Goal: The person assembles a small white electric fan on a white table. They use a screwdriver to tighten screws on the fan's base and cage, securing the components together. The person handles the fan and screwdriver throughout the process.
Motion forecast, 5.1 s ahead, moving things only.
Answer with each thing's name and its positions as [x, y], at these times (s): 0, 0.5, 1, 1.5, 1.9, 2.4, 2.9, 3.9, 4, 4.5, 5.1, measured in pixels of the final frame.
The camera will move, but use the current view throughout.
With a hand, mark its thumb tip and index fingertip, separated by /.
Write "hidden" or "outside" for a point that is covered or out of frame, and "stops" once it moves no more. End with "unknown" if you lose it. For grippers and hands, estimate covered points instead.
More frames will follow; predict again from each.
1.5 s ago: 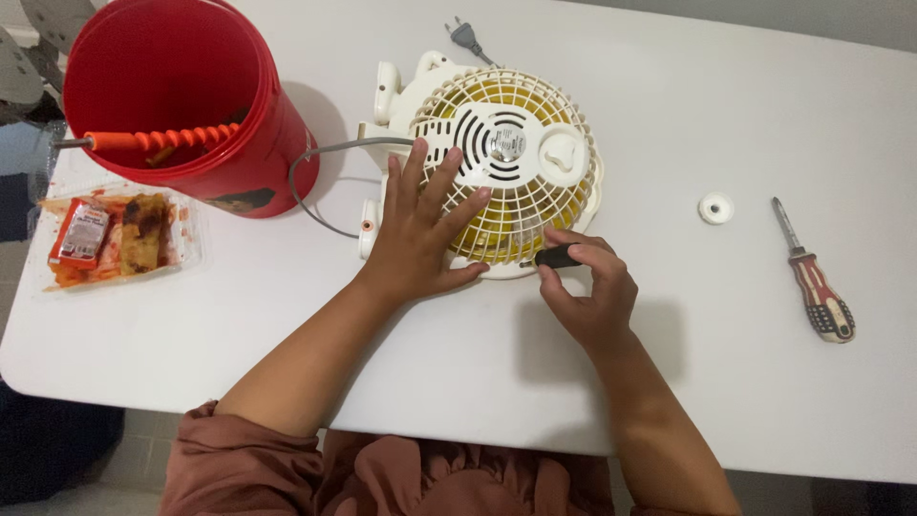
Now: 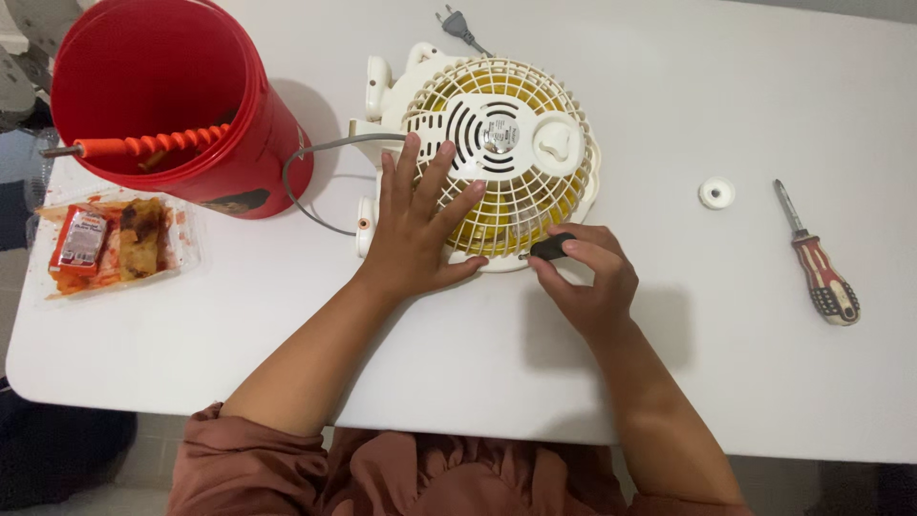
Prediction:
small black and yellow screwdriver: [546, 248] [550, 251] [544, 255] [543, 258] [543, 257] [543, 254] [545, 252] [544, 248] [544, 250] [543, 250] [612, 232]
right hand: [531, 256]/[571, 246] [540, 260]/[575, 246] [533, 265]/[567, 255] [530, 268]/[565, 256] [537, 262]/[567, 249] [539, 260]/[565, 246] [542, 258]/[567, 245] [528, 248]/[555, 224] [539, 252]/[558, 223] [530, 255]/[559, 219] [618, 221]/[669, 188]

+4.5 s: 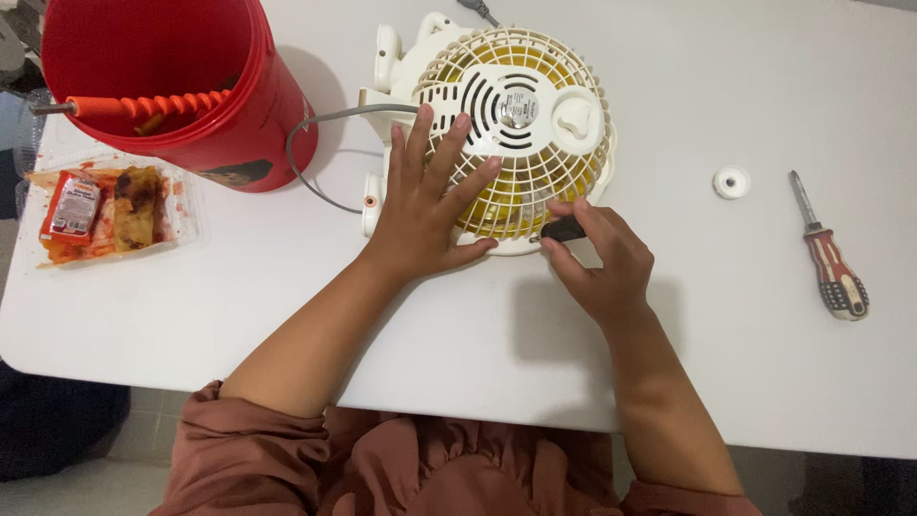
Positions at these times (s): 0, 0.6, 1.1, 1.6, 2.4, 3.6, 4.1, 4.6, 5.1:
small black and yellow screwdriver: [559, 231] [628, 214] [611, 225] [642, 235] stops
American flag patterned screwdriver: [830, 255] [830, 255] [830, 255] [830, 255] outside [674, 190] [653, 202] [644, 203] [652, 207]
left hand: [494, 247]/[499, 165] [494, 244]/[501, 172] [475, 238]/[516, 184] [492, 295]/[519, 232] [533, 375]/[538, 296] [498, 240]/[537, 251] [493, 238]/[542, 248] [492, 240]/[537, 243] [494, 238]/[545, 249]
right hand: [543, 237]/[577, 198] [634, 203]/[688, 170] [595, 221]/[619, 187] [634, 210]/[666, 176] outside [619, 193]/[659, 162] [601, 213]/[623, 191] stops

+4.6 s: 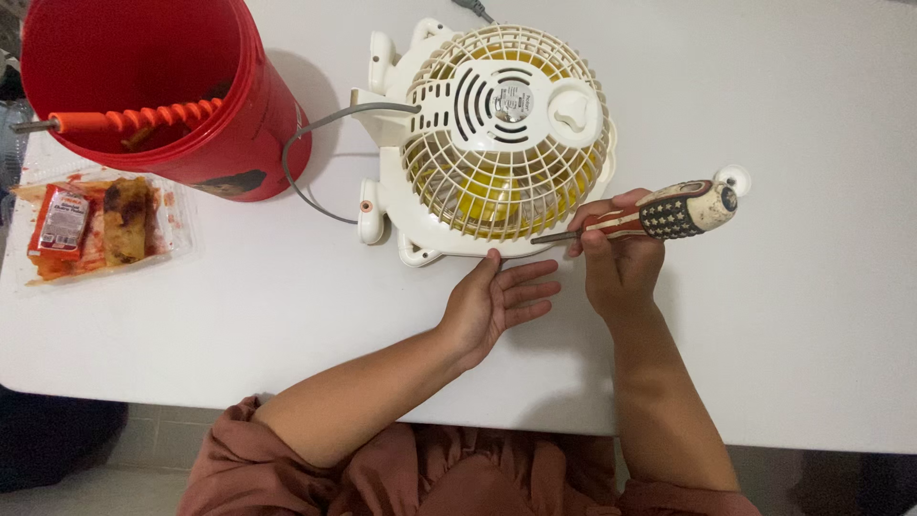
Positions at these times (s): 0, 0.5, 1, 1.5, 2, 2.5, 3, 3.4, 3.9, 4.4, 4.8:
American flag patterned screwdriver: [640, 218] [648, 221] [680, 219] [677, 200] outside [881, 207] [812, 210] [806, 224] stops
tiny metal screw: [533, 241] [533, 242] [535, 255] [532, 267] hidden hidden hidden [545, 277] [766, 186] [749, 172] [739, 172]
left hand: [489, 252]/[535, 253] [491, 250]/[543, 259] [493, 251]/[539, 267] [522, 263]/[532, 287] [523, 270]/[531, 287] [523, 271]/[519, 297] [533, 279]/[539, 299] [531, 277]/[540, 277] [515, 277]/[535, 277] stops
right hand: [590, 225]/[611, 202] [595, 226]/[618, 202] [640, 227]/[658, 201] [655, 207]/[655, 186] outside [915, 215]/outside [797, 237]/[842, 227] [549, 297]/[537, 263] [770, 177]/[795, 169] [744, 177]/[748, 166] [736, 177]/[743, 163]

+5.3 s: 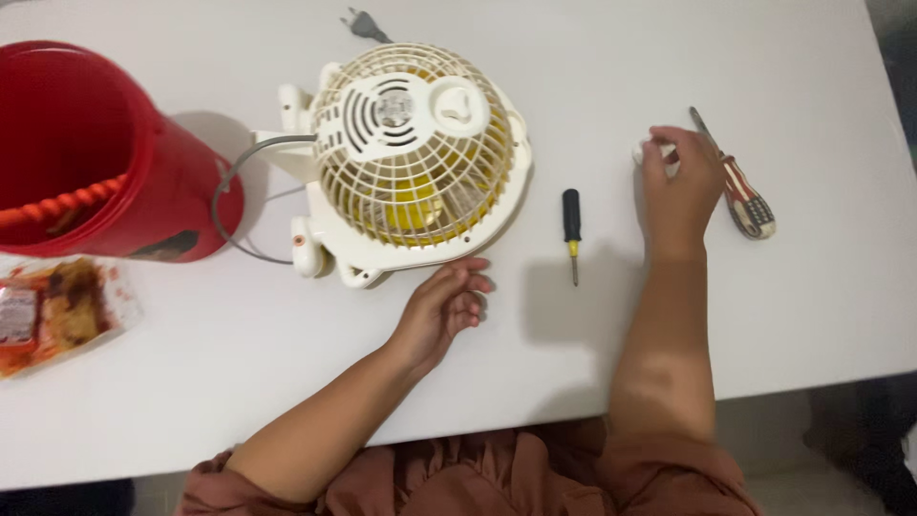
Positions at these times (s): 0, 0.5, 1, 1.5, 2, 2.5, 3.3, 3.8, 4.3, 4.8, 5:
small white electric fan: [410, 156] [410, 156] [396, 159] [402, 160] [406, 163] [419, 185] [415, 177] [464, 132] [483, 125] [468, 131] [451, 140]
small black and yellow screwdriver: [572, 234] [552, 210] [525, 205] [536, 191] [538, 192] [551, 184] [546, 210] [583, 194] [593, 199] [582, 203] [567, 215]
gray power cord with plug: [215, 209] [215, 209] [215, 209] [224, 236] [183, 256] [262, 280] [257, 312] [319, 266] [309, 235] [232, 288] [239, 290]
left hand: [460, 271]/[484, 267] [379, 301]/[366, 266] [308, 289]/[296, 248] [320, 259]/[310, 214] [244, 242]/[244, 212] [237, 317]/[244, 306] [239, 207]/[248, 191] [354, 235]/[310, 162] [258, 196]/[263, 172] [159, 318]/[156, 315] [194, 323]/[161, 301]
right hand: [644, 144]/[648, 136] [535, 216]/[537, 200] [491, 193]/[514, 160] [503, 181]/[526, 149] [504, 186]/[522, 155] [524, 169]/[527, 154] [534, 163]/[525, 178] [586, 153]/[571, 139] [609, 148]/[590, 142] [594, 152]/[580, 158] [573, 164]/[559, 172]

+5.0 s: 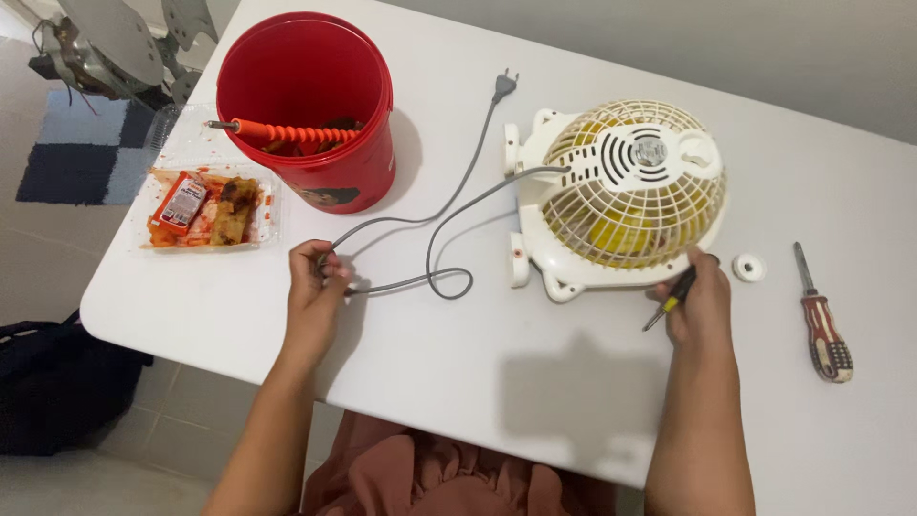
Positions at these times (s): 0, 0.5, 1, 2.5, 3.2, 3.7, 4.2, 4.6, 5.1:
small white electric fan: [623, 196] [606, 212] [607, 215] [574, 219] [575, 212] [582, 205] [566, 205] [565, 199] [575, 200]
small black and yellow screwdriver: [678, 292] [704, 332] [763, 298] [620, 308] [648, 323] [643, 300] [632, 309] [614, 300] [637, 298]
gray power cord with plug: [390, 255] [473, 111] stops
left hand: [350, 269]/[332, 241] [510, 347]/[510, 305] [669, 266]/[673, 181] [558, 255]/[564, 147] [546, 229]/[559, 187] [562, 295]/[578, 283] [573, 303]/[586, 318] [566, 290]/[587, 300] [579, 292]/[601, 312]
right hand: [699, 252]/[681, 254] [672, 306]/[659, 312] [769, 255]/[763, 253] [598, 312]/[593, 315] [644, 298]/[624, 310] [635, 284]/[628, 292] [613, 301]/[615, 300] [591, 289]/[603, 287] [617, 285]/[658, 303]

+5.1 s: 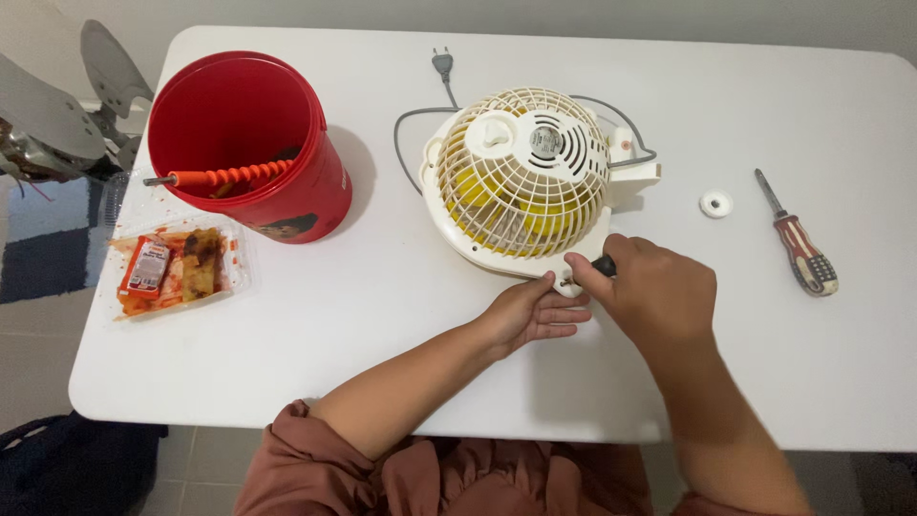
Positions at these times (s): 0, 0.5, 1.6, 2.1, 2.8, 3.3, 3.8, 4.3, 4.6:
small white electric fan: [524, 182] [521, 178] [506, 183] stops
small black and yellow screwdriver: [595, 269] [585, 266] [587, 273] [578, 278] [575, 270] [574, 264] [576, 277] stops
right hand: [572, 260]/[617, 270] [570, 263]/[607, 262] [576, 278]/[606, 263] [588, 296]/[601, 270] [590, 296]/[574, 293] [556, 275]/[591, 249] [558, 285]/[598, 266] [563, 283]/[597, 268] [574, 282]/[588, 267]

